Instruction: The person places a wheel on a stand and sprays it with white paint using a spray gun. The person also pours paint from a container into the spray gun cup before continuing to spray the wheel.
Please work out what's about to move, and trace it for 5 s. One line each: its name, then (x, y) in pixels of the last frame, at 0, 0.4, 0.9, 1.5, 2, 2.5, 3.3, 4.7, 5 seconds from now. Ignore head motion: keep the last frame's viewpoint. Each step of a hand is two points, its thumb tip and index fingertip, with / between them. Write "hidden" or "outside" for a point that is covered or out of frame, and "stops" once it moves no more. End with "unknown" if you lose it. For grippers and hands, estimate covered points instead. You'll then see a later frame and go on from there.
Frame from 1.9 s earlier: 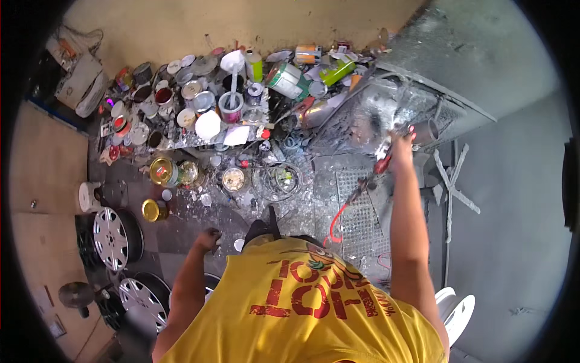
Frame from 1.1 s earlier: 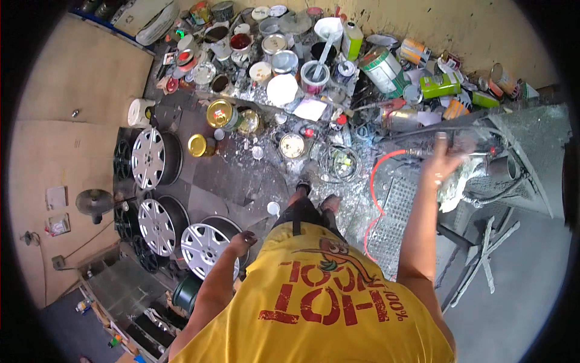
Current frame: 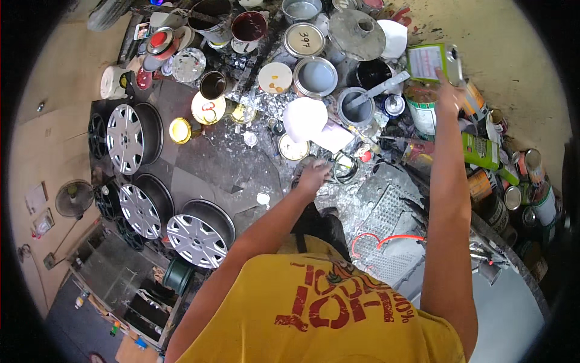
green rectangular metal can: (432, 64) (449, 212) (454, 307) (473, 332) (486, 327) (492, 318) (498, 314) (473, 127) (422, 57)
white paper paint strainer: (333, 137) (330, 139) (450, 243) (508, 283) (506, 272) stops
left hand: (331, 163)/(329, 163) (327, 150)/(323, 150) (427, 244)/(437, 245) (507, 286)/(509, 284) (500, 281)/(502, 280) (502, 280)/(504, 279) (497, 281)/(501, 282) (248, 226)/(246, 222) (237, 267)/(237, 261)
right hand: (435, 68)/(447, 73) (452, 230)/(468, 215) (438, 307)/(455, 302) (468, 322)/(481, 320) (486, 313)/(499, 312) (489, 306)/(503, 303) (490, 308)/(505, 303) (480, 130)/(491, 120) (424, 55)/(444, 65)

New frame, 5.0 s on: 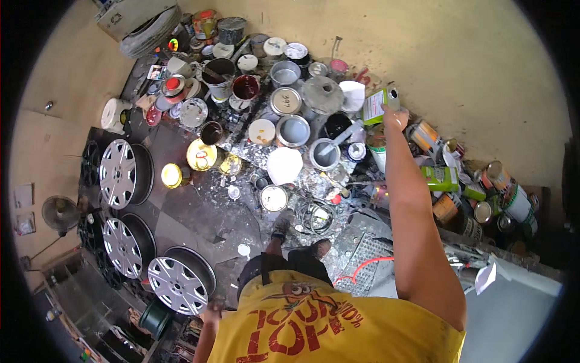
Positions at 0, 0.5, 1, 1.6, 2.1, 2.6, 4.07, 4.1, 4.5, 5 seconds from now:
metal spray gun with cup and red knobs: (462, 270) (462, 270) (462, 270) (462, 264) (418, 319) (361, 325) (362, 335) (362, 340) outside outside
green rectangular metal can: (380, 106) (365, 102) stops
white paper paint strainer: (485, 278) (485, 278) (485, 278) (485, 278) (449, 322) (390, 346) (300, 176) (300, 176) (300, 176) hidden
left hand: (220, 305)/(220, 300) (225, 273)/(223, 268) (260, 217)/(259, 213) (299, 265)/(304, 256) (387, 333)/(407, 320) (369, 327)/(375, 322) (304, 188)/(304, 186) (306, 189)/(306, 187) (320, 303)/(316, 302) (353, 343)/(354, 337)
right hand: (381, 104)/(400, 109) (370, 138)/(393, 131) (457, 259)/(458, 266) (451, 252)/(458, 257) (400, 315)/(416, 307) (343, 327)/(357, 317) (340, 338)/(352, 331) (342, 340)/(353, 334) outside outside

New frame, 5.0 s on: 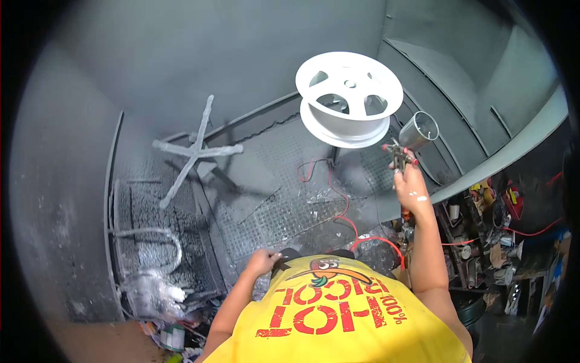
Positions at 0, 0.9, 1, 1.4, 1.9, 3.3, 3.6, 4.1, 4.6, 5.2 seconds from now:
metal spray gun with cup and red knobs: (404, 152) (414, 91) (423, 104) (396, 159) (346, 183) (316, 148) (325, 146) (347, 138) (344, 134) (343, 134)
white five-spoke wheel rim: (349, 95) (349, 95) (349, 95) (349, 95) (349, 95) (349, 95) (321, 106) (340, 116) (346, 118) (348, 123)
left hand: (279, 257)/(277, 255) (333, 178)/(345, 194) (328, 175)/(337, 193) (341, 168)/(342, 168) (357, 183)/(344, 160) (299, 125)/(289, 115) (294, 118)/(289, 109) (303, 130)/(299, 121) (299, 140)/(295, 123) (312, 145)/(303, 124)
right hand: (398, 173)/(394, 156) (406, 108)/(409, 97) (413, 122)/(415, 114) (388, 177)/(391, 163) (348, 205)/(346, 200) (317, 157)/(318, 148) (325, 154)/(327, 145) (347, 145)/(344, 139) (344, 142)/(340, 139) (343, 141)/(342, 136)

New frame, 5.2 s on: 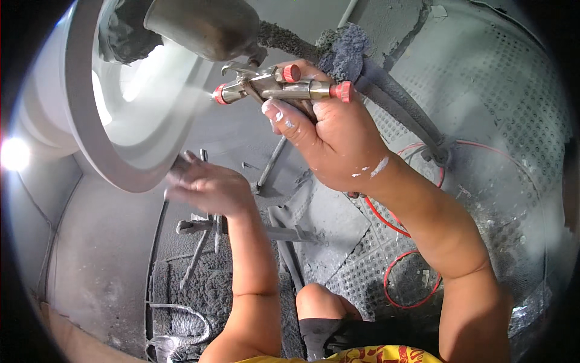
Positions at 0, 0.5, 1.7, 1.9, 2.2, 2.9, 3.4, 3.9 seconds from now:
metal spray gun with cup and red knobs: (268, 82) (267, 85) (282, 73) (280, 73) (283, 74) (271, 102) (278, 93) (278, 95)
white five-spoke wheel rim: (109, 91) (118, 98) (132, 102) (126, 101) (122, 103) (105, 107) (121, 92) (128, 96)
left hand: (162, 206)/(160, 158) (161, 215)/(160, 164) (187, 332)/(126, 259) (165, 199)/(166, 156) (169, 317)/(121, 248) (146, 282)/(125, 194) (184, 357)/(119, 254) (172, 347)/(120, 248)
right hand: (269, 113)/(266, 96) (268, 117)/(269, 107) (279, 104)/(276, 93) (278, 107)/(274, 92) (276, 107)/(277, 91) (275, 137)/(276, 117) (281, 124)/(285, 112) (276, 130)/(287, 121)

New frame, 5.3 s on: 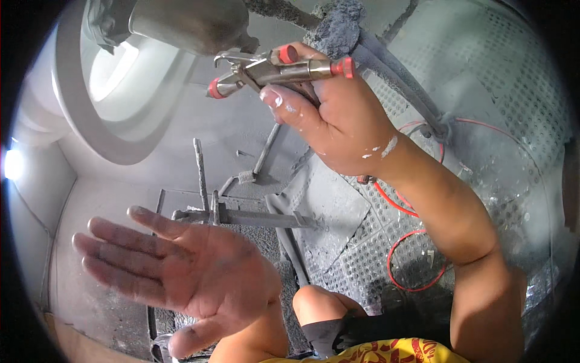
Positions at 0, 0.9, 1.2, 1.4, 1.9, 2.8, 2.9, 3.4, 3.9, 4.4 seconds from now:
metal spray gun with cup and red knobs: (266, 69) (292, 46) (299, 37) (304, 33) (307, 38) (285, 59) (292, 53) (287, 50) (283, 57) (284, 53)
white five-spoke wheel rim: (104, 77) (124, 74) (114, 68) (118, 69) (114, 80) (103, 77) (106, 68) (98, 64) (105, 66) (101, 76)
left hand: (170, 355)/(88, 266) (164, 319)/(115, 208) (160, 288)/(115, 193) (156, 231)/(134, 159) (158, 192)/(152, 141) (159, 209)/(145, 151) (146, 251)/(129, 159) (161, 277)/(125, 178) (160, 314)/(113, 196) (146, 191)/(150, 143)
right hand: (265, 103)/(270, 92) (285, 73)/(293, 65) (293, 60)/(296, 59) (301, 54)/(301, 53) (302, 62)/(301, 62) (284, 93)/(273, 82) (290, 88)/(280, 81) (290, 83)/(292, 74) (286, 89)/(278, 82) (285, 83)/(285, 77)

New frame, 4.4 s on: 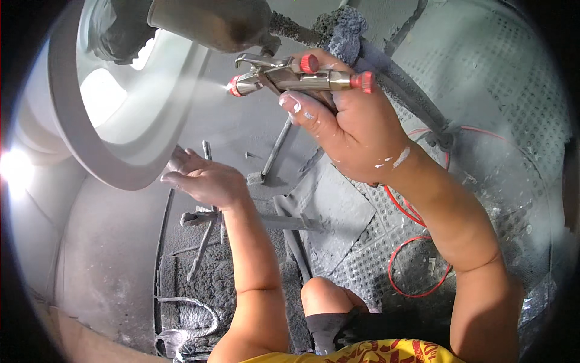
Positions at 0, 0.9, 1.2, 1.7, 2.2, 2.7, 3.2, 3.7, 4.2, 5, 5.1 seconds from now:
metal spray gun with cup and red knobs: (285, 74) (289, 66) (289, 70) (296, 66) (301, 57) (328, 59) (464, 4) hidden hidden hidden hidden
white five-spoke wheel rim: (111, 89) (115, 84) (116, 88) (121, 93) (118, 89) (117, 91) (85, 71) (72, 69) (138, 25) outside outside
left hand: (158, 198)/(161, 150) (162, 214)/(151, 160) (164, 205)/(157, 156) (174, 328)/(120, 234) (165, 254)/(147, 178) (169, 226)/(146, 173) (149, 138)/(113, 119) unknown
right hand: (286, 106)/(287, 96) (284, 98)/(286, 86) (283, 102)/(285, 92) (290, 93)/(291, 73) (298, 85)/(295, 62) (323, 83)/(314, 69) (456, 29)/(448, 12) unknown

